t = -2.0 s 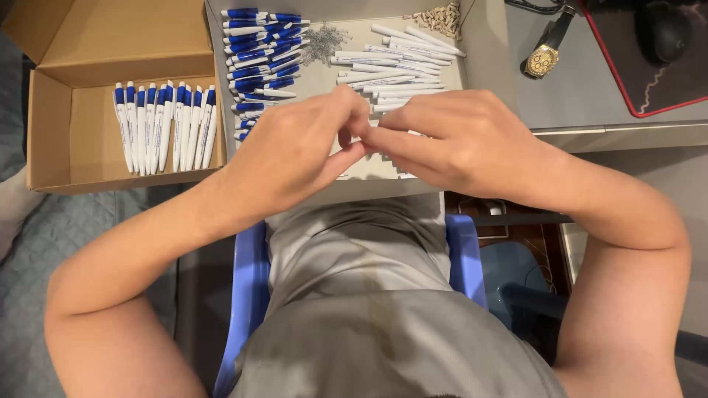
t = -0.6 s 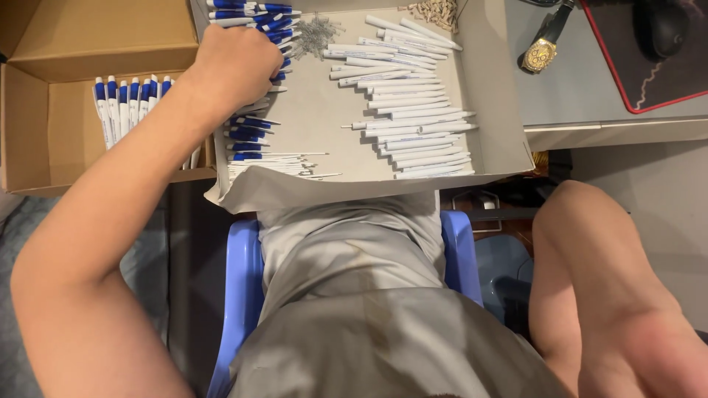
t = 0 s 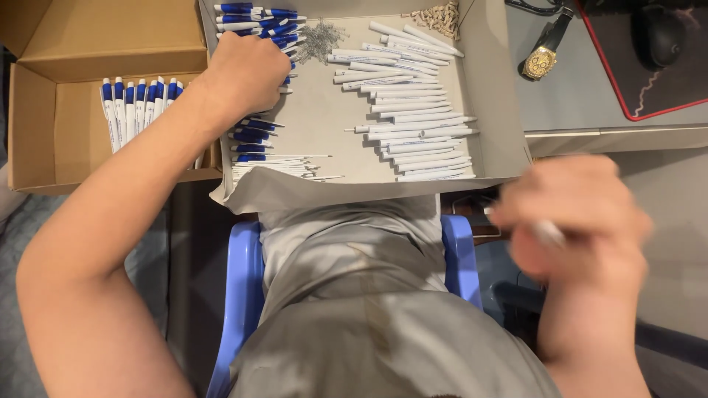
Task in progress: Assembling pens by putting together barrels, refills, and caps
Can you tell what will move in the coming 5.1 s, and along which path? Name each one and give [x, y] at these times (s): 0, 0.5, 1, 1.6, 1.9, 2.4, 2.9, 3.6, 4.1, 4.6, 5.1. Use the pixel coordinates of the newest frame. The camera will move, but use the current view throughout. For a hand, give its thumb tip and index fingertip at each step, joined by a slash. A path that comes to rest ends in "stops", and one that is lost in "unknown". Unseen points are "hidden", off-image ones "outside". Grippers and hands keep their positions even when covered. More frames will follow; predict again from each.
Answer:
white pen barrel: [548, 232] [479, 177] [427, 136] [433, 125] [437, 112] [429, 134] [425, 151] [428, 145] [419, 148] [410, 151] [417, 148]
blue pen cap with white clip: hidden hidden [359, 117] [379, 129] [381, 133] [345, 134] [350, 182] [346, 178] [336, 163] [337, 166] [346, 173]
left hand: [252, 80]/[256, 86] [279, 75]/[281, 77] [347, 123]/[355, 113] [369, 140]/[375, 127] [378, 147]/[379, 128] [362, 151]/[382, 122] [361, 144]/[396, 138] [344, 132]/[386, 132] [381, 157]/[384, 150] [375, 155]/[384, 150] [363, 152]/[373, 150]
right hand: [537, 237]/[509, 240] [418, 181]/[411, 172] [399, 136]/[391, 132] [399, 123]/[399, 121] [411, 108]/[400, 96] [397, 136]/[383, 125] [395, 163]/[379, 144] [397, 153]/[380, 116] [394, 151]/[380, 133] [395, 149]/[385, 128] [390, 152]/[399, 140]

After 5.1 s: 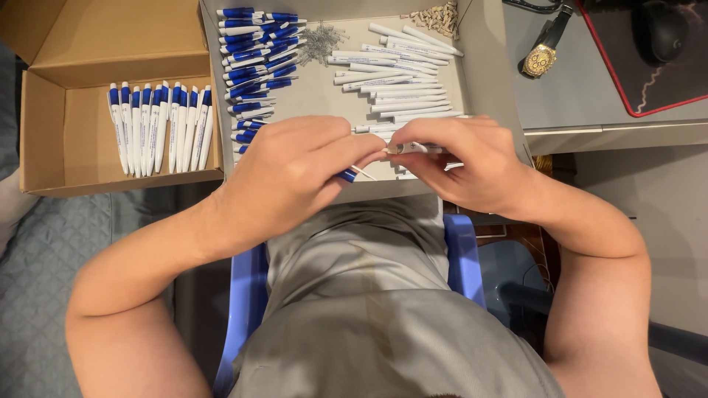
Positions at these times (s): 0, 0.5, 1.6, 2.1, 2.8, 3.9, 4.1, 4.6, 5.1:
white pen barrel: [418, 148] hidden [431, 147] [431, 150] [408, 155] [402, 147] [394, 158] [390, 167] [397, 169]
blue pen cap with white clip: [347, 174] [341, 167] [367, 144] [379, 146] [370, 155] hidden hidden hidden [318, 183]
left hand: [364, 152]/[375, 150] [373, 158]/[378, 153] [358, 154]/[384, 138] [369, 158]/[390, 133] [366, 167]/[378, 146] [360, 157]/[369, 142] [341, 163]/[354, 154] [345, 181]/[359, 151] [362, 189]/[373, 158]
right hand: [391, 152]/[400, 140] [391, 152]/[390, 145] [397, 154]/[403, 141] [388, 154]/[399, 137] [385, 167]/[387, 132] [406, 153]/[404, 132] [435, 157]/[430, 154] [424, 152]/[415, 155] [434, 152]/[428, 170]

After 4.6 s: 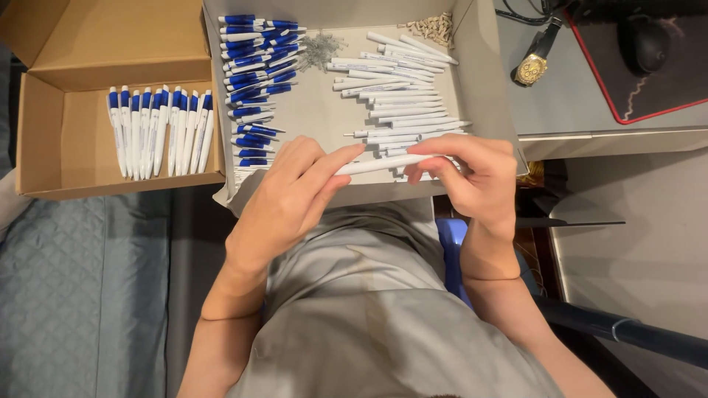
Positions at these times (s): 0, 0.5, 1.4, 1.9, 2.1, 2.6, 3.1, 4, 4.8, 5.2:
white pen barrel: [389, 163] [396, 165] [396, 162] [398, 166] [399, 166] [409, 168] [407, 152] [412, 161] stops
blue pen cap with white clip: hidden [319, 178] [333, 174] [335, 177] [339, 177] [349, 179] [341, 158] hidden [348, 173] [348, 169]
left hand: [345, 176]/[359, 147] [362, 184]/[373, 154] [361, 177]/[356, 163] [366, 180]/[364, 165] [367, 183]/[370, 161] [361, 194]/[380, 157] [334, 162]/[359, 141] [348, 171]/[370, 163] [335, 167]/[354, 154] [345, 170]/[349, 153]
right hand: [423, 149]/[414, 152] [433, 148]/[426, 167] [432, 158]/[423, 143] [429, 159]/[415, 159] [423, 160]/[417, 166] [452, 156]/[451, 189] [438, 150]/[436, 142] [449, 156]/[444, 177] [432, 146]/[430, 151] [430, 149]/[429, 147]

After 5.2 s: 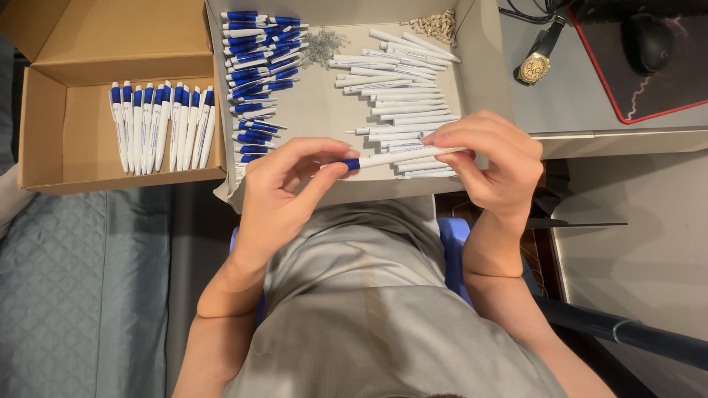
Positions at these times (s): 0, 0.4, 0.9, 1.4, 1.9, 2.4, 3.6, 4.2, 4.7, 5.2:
white pen barrel: [408, 155] [406, 153] [405, 160] [411, 166] [407, 163] [386, 162] hidden hidden hidden [169, 110]
blue pen cap with white clip: [347, 165] [341, 161] [345, 163] [346, 180] [343, 168] [324, 161] [167, 65] hidden hidden [170, 80]
left hand: [344, 166]/[348, 148] [344, 164]/[346, 151] [345, 163]/[350, 158] [344, 169]/[350, 147] [327, 166]/[348, 164] [312, 160]/[317, 147] [172, 71]/[161, 65] [187, 67]/[163, 67] [253, 16]/[245, 18] [350, 127]/[338, 118]
right hand: [430, 146]/[429, 143] [430, 149]/[430, 141] [436, 162]/[440, 169] [437, 157]/[433, 148] [455, 142]/[436, 155] [412, 168]/[415, 150] [380, 314]/[326, 383] [574, 319]/[517, 388] [634, 371]/[589, 376] [655, 384]/[603, 369]

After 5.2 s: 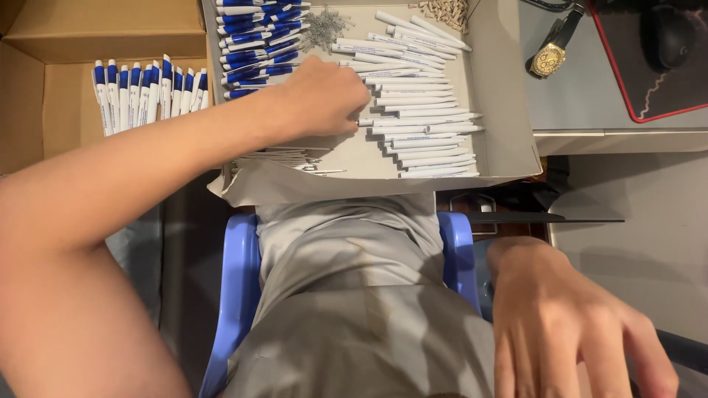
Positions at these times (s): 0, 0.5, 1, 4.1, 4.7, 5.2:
white pen barrel with refill: [406, 122] [407, 123] [375, 111] [352, 126] [353, 125] [359, 115]
left hand: [353, 124]/[341, 115] [349, 110]/[345, 118] [344, 98]/[343, 101] [348, 119]/[346, 123] [350, 121]/[350, 122] [360, 124]/[353, 120]
right hand: outside/[609, 386] outside/[595, 368] outside/[602, 385] unknown

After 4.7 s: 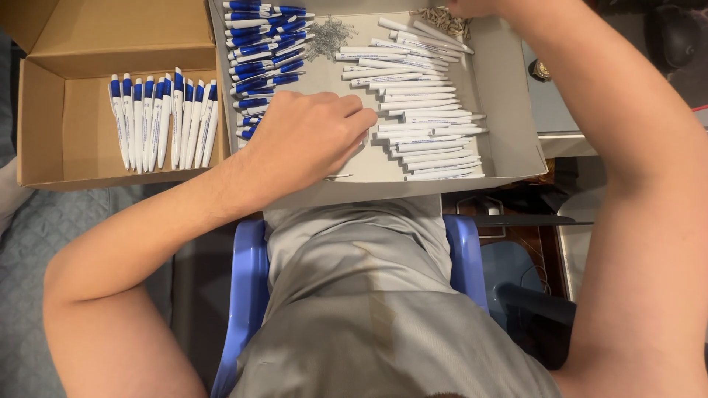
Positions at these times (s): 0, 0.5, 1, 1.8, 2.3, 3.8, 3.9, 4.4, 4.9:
left hand: [359, 129]/[359, 130] [369, 131]/[362, 128] [374, 140]/[367, 136] [365, 134]/[366, 137] [364, 134]/[365, 136] [277, 68]/[271, 66] [275, 68]/[272, 68] stops

